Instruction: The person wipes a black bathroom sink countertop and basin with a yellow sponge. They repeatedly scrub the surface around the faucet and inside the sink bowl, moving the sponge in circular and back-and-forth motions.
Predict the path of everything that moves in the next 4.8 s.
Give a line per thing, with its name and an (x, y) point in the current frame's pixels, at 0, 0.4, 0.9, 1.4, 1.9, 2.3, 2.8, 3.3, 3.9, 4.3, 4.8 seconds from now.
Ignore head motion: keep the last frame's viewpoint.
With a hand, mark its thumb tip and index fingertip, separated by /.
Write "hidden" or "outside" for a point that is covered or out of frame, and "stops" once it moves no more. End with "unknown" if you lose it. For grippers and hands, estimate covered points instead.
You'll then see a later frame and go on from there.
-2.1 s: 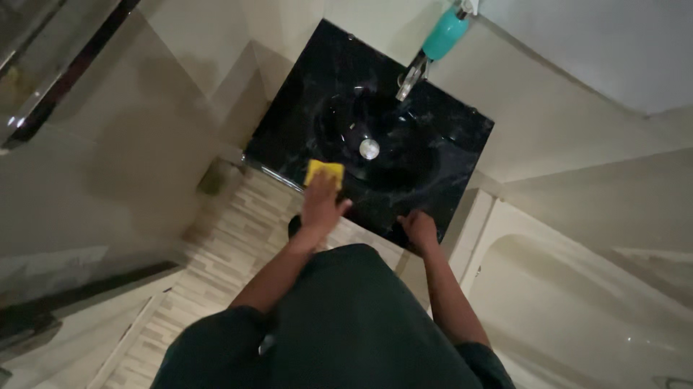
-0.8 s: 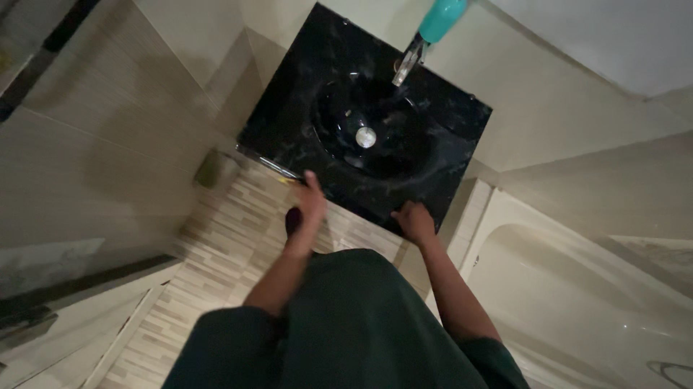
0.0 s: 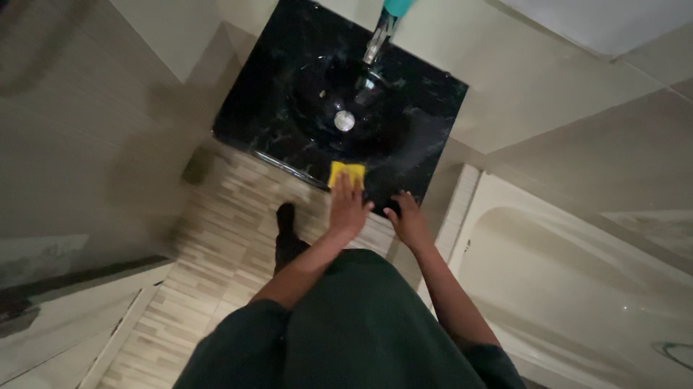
yellow sponge: (346, 175) (279, 121) (347, 177) (307, 185) (297, 173) (377, 189) (372, 191) (321, 179) (346, 194) (368, 203) (396, 214)
left hand: (366, 199)/(350, 173) (312, 138)/(290, 117) (373, 201)/(357, 176) (342, 182)/(314, 180) (332, 175)/(304, 171) (379, 211)/(382, 192) (315, 177)/(313, 156) (274, 170)/(263, 129) (275, 168)/(270, 127) stops
right hand: (387, 210)/(395, 197) (387, 216)/(395, 202) (388, 216)/(398, 197) (389, 218)/(395, 201) (390, 217)/(396, 199) (398, 210)/(400, 199) (348, 209)/(369, 189) (295, 198)/(322, 177) (321, 179)/(351, 194) (399, 220)/(393, 206) (389, 202)/(400, 208)

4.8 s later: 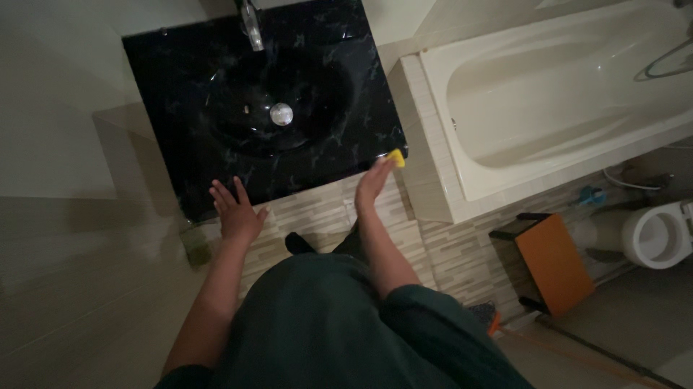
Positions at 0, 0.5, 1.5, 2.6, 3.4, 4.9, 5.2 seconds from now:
yellow sponge: (395, 159) (369, 157) (385, 127) (363, 118) (370, 59) (360, 88) (366, 30)
left hand: (267, 209)/(233, 177) (266, 210)/(231, 178) (266, 211)/(232, 179) (284, 194)/(229, 176) stops
right hand: (383, 156)/(394, 151) (346, 165)/(370, 152) (347, 138)/(379, 118) (345, 154)/(351, 117) (353, 95)/(357, 60) (348, 124)/(347, 90) (344, 66)/(352, 30)

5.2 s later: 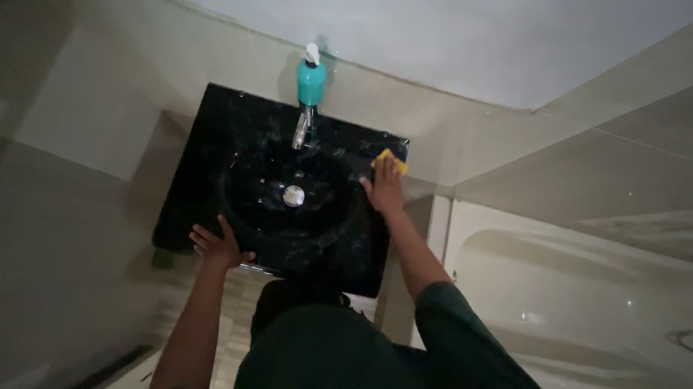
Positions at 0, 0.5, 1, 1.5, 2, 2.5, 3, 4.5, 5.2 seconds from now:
yellow sponge: (390, 163) (399, 150) (362, 135) (373, 186) (242, 230) (178, 165) (257, 127) (259, 116) (193, 153)
left hand: (255, 253)/(217, 214) (254, 253)/(217, 212) (254, 253)/(217, 212) (253, 250)/(216, 211) (248, 250)/(234, 221) (205, 185)/(187, 161) (266, 150)/(259, 123) (271, 143)/(267, 117) (220, 174)/(201, 147)
right hand: (359, 180)/(379, 158) (364, 161)/(387, 144) (338, 156)/(358, 132) (345, 204)/(367, 181) (220, 259)/(226, 239) (289, 250)/(303, 229) (306, 244)/(325, 236) (307, 244)/(327, 235) (313, 247)/(331, 238)

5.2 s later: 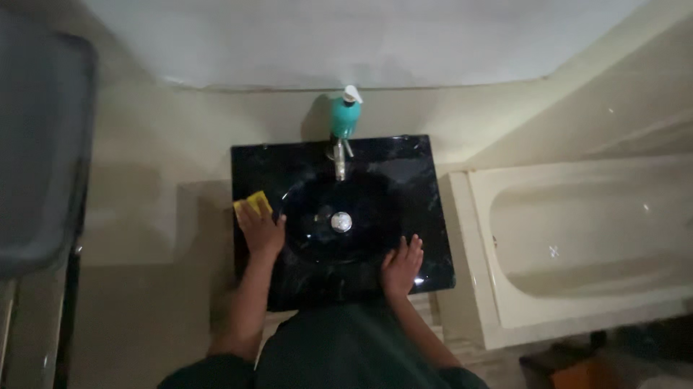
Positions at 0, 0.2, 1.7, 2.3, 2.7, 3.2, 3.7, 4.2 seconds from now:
yellow sponge: (252, 206) (249, 237) (364, 276) (358, 276) (326, 264) (350, 269) (351, 288) (300, 282)
left hand: (283, 216)/(257, 198) (282, 240)/(251, 227) (345, 372)/(334, 363) (356, 381)/(342, 375) (363, 362)/(348, 359) (373, 340)/(356, 337) (323, 338)/(302, 331) (328, 300)/(302, 286)
right hand: (393, 251)/(405, 237) (391, 252)/(402, 236) (369, 307)/(351, 280) (365, 306)/(346, 283) (333, 295)/(313, 270) (368, 301)/(346, 279) (362, 327)/(341, 296) (331, 297)/(317, 282)

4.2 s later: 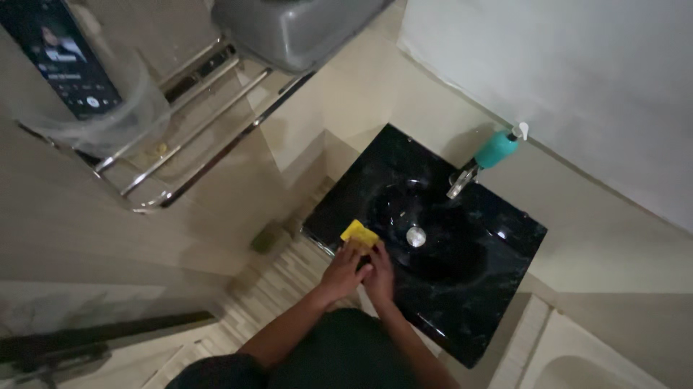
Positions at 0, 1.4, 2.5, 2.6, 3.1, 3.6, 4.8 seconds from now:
yellow sponge: (360, 236) (369, 159) (389, 152) (413, 168) (380, 142) (411, 160) (436, 163)
left hand: (367, 265)/(356, 240) (378, 178)/(375, 159) (398, 171)/(397, 157) (412, 178)/(419, 165) (389, 157)/(385, 139) (409, 170)/(408, 162) (424, 174)/(437, 160)
right hand: (368, 267)/(369, 248) (393, 294)/(406, 282) (500, 278)/(512, 277) (497, 275)/(510, 274) (472, 272)/(481, 272) (399, 282)/(412, 279) (399, 288)/(403, 290)

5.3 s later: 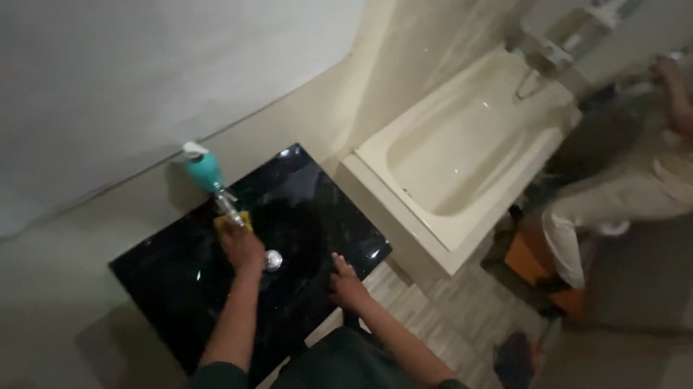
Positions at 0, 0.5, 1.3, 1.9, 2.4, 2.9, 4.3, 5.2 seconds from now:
yellow sponge: (233, 224) (269, 170) (335, 210) (366, 258) (344, 287) (331, 285) (298, 325) (242, 334)
left hand: (249, 231)/(236, 217) (292, 178)/(277, 165) (344, 223)/(340, 207) (299, 281)/(292, 266) (284, 313)/(268, 300) (324, 293)/(310, 279) (333, 309)/(295, 318) (280, 320)/(241, 325)
right hand: (333, 295)/(334, 282) (347, 279)/(346, 268) (351, 272)/(351, 262) (356, 284)/(357, 257) (343, 314)/(341, 281) (330, 300)/(322, 293) (378, 278)/(368, 250) (360, 289)/(360, 247)

